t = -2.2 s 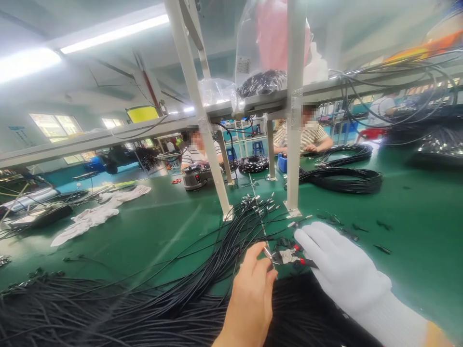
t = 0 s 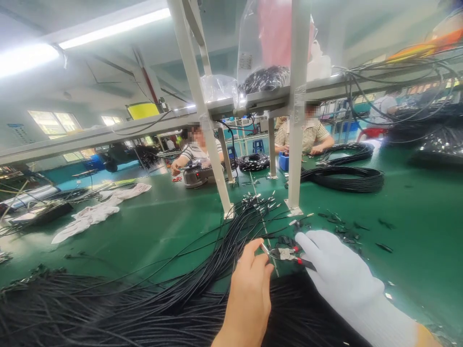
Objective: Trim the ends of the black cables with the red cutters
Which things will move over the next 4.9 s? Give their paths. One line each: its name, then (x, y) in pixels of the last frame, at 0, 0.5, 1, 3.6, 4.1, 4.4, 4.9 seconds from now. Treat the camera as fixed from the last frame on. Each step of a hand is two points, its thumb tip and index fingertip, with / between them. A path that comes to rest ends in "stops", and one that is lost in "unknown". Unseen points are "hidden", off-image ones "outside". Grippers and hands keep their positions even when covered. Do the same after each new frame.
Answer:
red-handled cutters: (293, 254) (293, 256) (292, 257) (392, 212) (386, 215) (383, 217) (379, 219)
short black cable with metal connector: (265, 250) (267, 251) (266, 254) (283, 194) hidden hidden hidden
left hand: (265, 265)/(278, 264) (265, 266)/(279, 266) (266, 267)/(281, 270) (278, 202)/(285, 207) (260, 212)/(263, 222) (269, 285)/(271, 290) (257, 253)/(266, 256)
right hand: (310, 252)/(298, 238) (312, 250)/(298, 236) (312, 245)/(299, 239) (360, 218)/(349, 225) unknown

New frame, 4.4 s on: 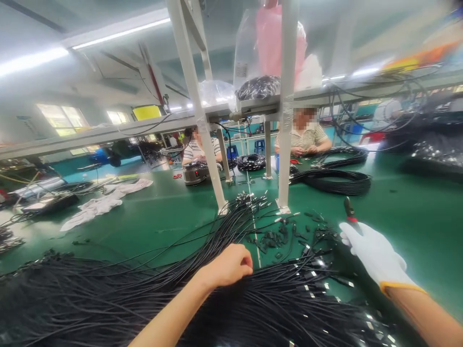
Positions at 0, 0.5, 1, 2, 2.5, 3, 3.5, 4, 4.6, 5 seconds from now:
red-handled cutters: (348, 216) (348, 218) (294, 220) (271, 249) (274, 237) (267, 248) (268, 248) (268, 250) (269, 253) (266, 256)
short black cable with plug: hidden hidden (261, 241) (262, 256) (250, 246) (239, 242) (243, 243) (241, 243) stops
left hand: (249, 272)/(251, 277) (241, 245)/(249, 248) (232, 246)/(244, 242) (262, 251)/(263, 253) (254, 245)/(253, 244) (244, 240)/(245, 240) (245, 240)/(247, 240) (245, 241)/(247, 241) (247, 243)/(245, 241) (243, 244)/(243, 243)

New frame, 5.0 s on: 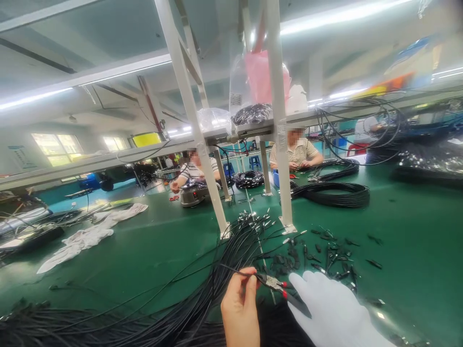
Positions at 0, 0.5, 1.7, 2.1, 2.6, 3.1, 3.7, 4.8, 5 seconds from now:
red-handled cutters: (280, 286) (283, 279) (288, 294) (285, 290) (285, 283) (286, 282) (285, 289) (286, 290) (291, 290)
short black cable with plug: (250, 275) (253, 275) (263, 292) (260, 285) (257, 277) stops
left hand: (254, 273)/(254, 271) (256, 271)/(257, 265) (271, 291)/(272, 285) (263, 279)/(264, 278) (258, 271)/(258, 272) (262, 273)/(260, 272) (261, 274)/(259, 273) (261, 273)/(261, 274) (270, 284)/(267, 273)
right hand: (296, 292)/(292, 279) (300, 279)/(292, 255) (301, 293)/(300, 281) (299, 289)/(304, 289) (301, 286)/(293, 262) (301, 285)/(296, 261) (294, 291)/(301, 285) (300, 293)/(301, 290) (302, 294)/(302, 291)

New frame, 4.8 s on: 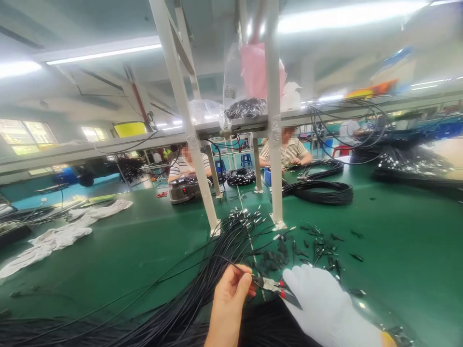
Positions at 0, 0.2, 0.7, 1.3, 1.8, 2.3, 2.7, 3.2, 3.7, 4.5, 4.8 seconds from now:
red-handled cutters: (276, 287) (281, 286) (274, 283) (271, 287) (273, 286) (277, 280) (277, 289) (277, 290) (278, 288) (282, 291) (286, 306)
short black cable with plug: (249, 275) (251, 274) (241, 279) (245, 284) (245, 278) (243, 279) (251, 289) (255, 290) (259, 287) stops
left hand: (253, 272)/(253, 272) (262, 282)/(259, 271) (248, 281)/(250, 270) (246, 282)/(253, 269) (250, 278)/(254, 270) (243, 270)/(244, 271) (252, 273)/(252, 284) (258, 275)/(253, 287) (259, 273)/(258, 289) (263, 288)/(260, 313) (263, 291)/(252, 327)
right hand: (290, 289)/(291, 286) (292, 290)/(292, 287) (286, 290)/(283, 267) (284, 294)/(288, 298) (285, 288)/(289, 290) (293, 279)/(282, 259) (293, 285)/(281, 265) (290, 289)/(280, 266) (289, 291)/(291, 287) (289, 300)/(287, 291) (282, 325)/outside

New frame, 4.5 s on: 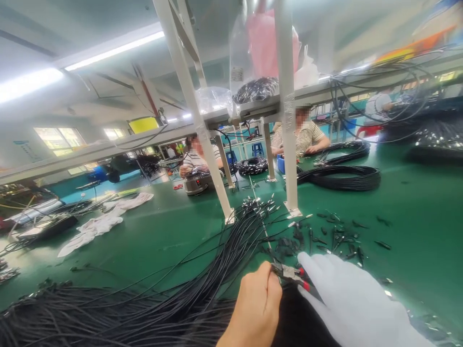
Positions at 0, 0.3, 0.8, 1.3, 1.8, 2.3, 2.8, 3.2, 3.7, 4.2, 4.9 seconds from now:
red-handled cutters: (297, 275) (301, 289) (287, 272) (331, 218) (304, 242) (309, 232) (294, 278) (292, 281) (292, 287) stops
short black cable with plug: (275, 269) (274, 270) (268, 255) (272, 255) (261, 265) (259, 265) (261, 263) (259, 264) (258, 265) (258, 272) (256, 278)
left hand: (277, 271)/(275, 294) (278, 274)/(268, 305) (267, 259)/(267, 282) (279, 262)/(282, 253) (267, 264)/(269, 255) (262, 258)/(264, 254) (259, 254)/(261, 253) (260, 256)/(261, 254) (257, 256)/(250, 253) (256, 255)/(263, 267) (255, 252)/(260, 271)
right hand: (304, 283)/(302, 275) (297, 305)/(308, 327) (301, 289)/(293, 260) (328, 221)/(326, 223) (311, 245)/(308, 234) (307, 239)/(308, 243) (300, 283)/(303, 292) (300, 288)/(312, 302) (292, 305)/(312, 325) (292, 286)/(305, 299) (292, 287)/(291, 280)

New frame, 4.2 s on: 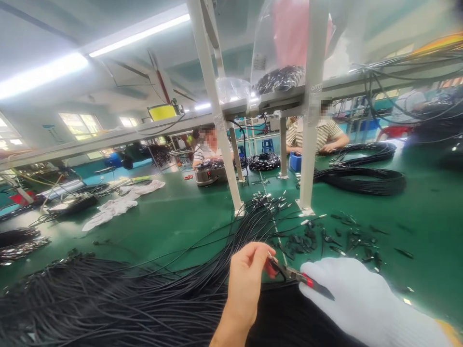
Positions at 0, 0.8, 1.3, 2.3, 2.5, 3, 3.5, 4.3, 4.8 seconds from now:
red-handled cutters: (303, 279) (302, 279) (308, 270) (307, 264) (306, 266) (308, 267) (312, 262) (321, 252) (321, 252)
short black cable with plug: (272, 261) (270, 266) (286, 257) (281, 257) (280, 258) (282, 257) (296, 265) (296, 274) (297, 275)
left hand: (271, 245)/(277, 258) (271, 242)/(274, 261) (296, 260)/(297, 264) (277, 260)/(281, 267) (275, 262)/(280, 268) (281, 257)/(281, 265) (289, 266)/(294, 274) (295, 276)/(299, 285) (294, 283)/(299, 287)
right hand: (304, 280)/(318, 293) (304, 280)/(303, 274) (309, 271)/(305, 272) (317, 263)/(310, 255) (313, 265)/(310, 265) (313, 267)/(309, 261) (322, 263)/(305, 254) (317, 273)/(316, 284) (311, 278)/(324, 302)

